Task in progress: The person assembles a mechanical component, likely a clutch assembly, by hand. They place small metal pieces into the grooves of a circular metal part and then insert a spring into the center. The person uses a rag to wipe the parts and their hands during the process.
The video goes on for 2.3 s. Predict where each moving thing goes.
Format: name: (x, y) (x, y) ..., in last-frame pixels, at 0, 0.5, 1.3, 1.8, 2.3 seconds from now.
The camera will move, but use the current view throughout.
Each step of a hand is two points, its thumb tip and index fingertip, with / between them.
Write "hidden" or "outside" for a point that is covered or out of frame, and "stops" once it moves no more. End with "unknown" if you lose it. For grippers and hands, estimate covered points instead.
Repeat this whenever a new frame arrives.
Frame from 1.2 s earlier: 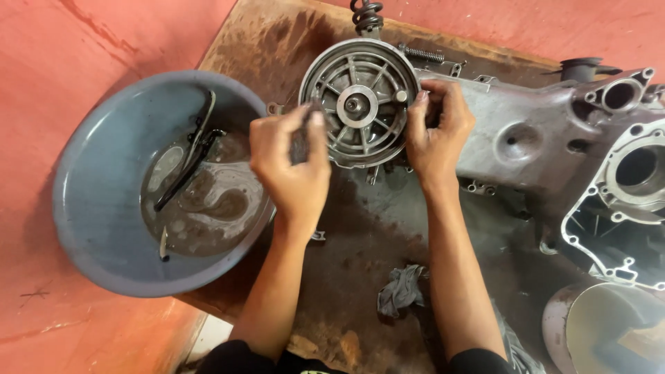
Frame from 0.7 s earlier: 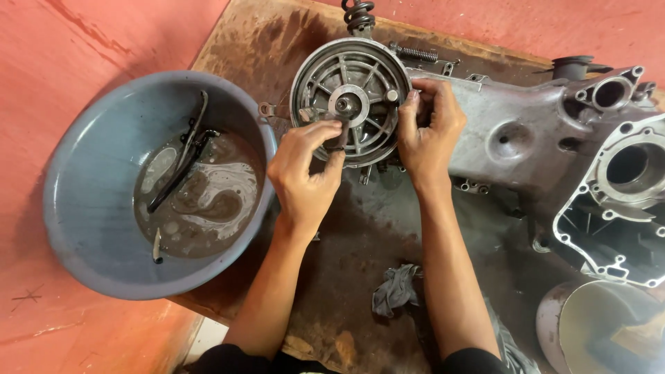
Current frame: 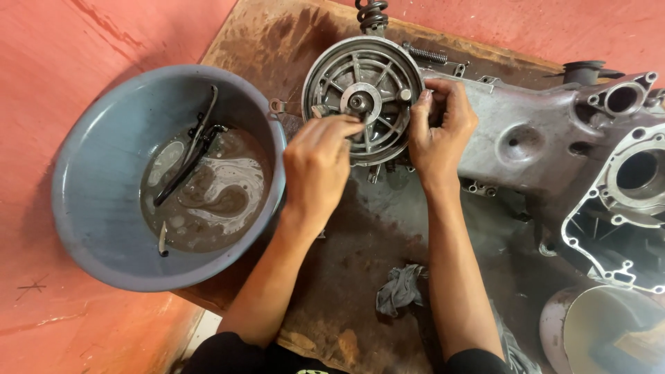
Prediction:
small dark folded sandpaper piece: (353, 132) (341, 132) (355, 108) (345, 117) (340, 112)
left hand: (346, 135)/(356, 125) (345, 134)/(340, 122) (358, 112)/(348, 102) (356, 116)/(334, 110) (350, 113)/(318, 113)

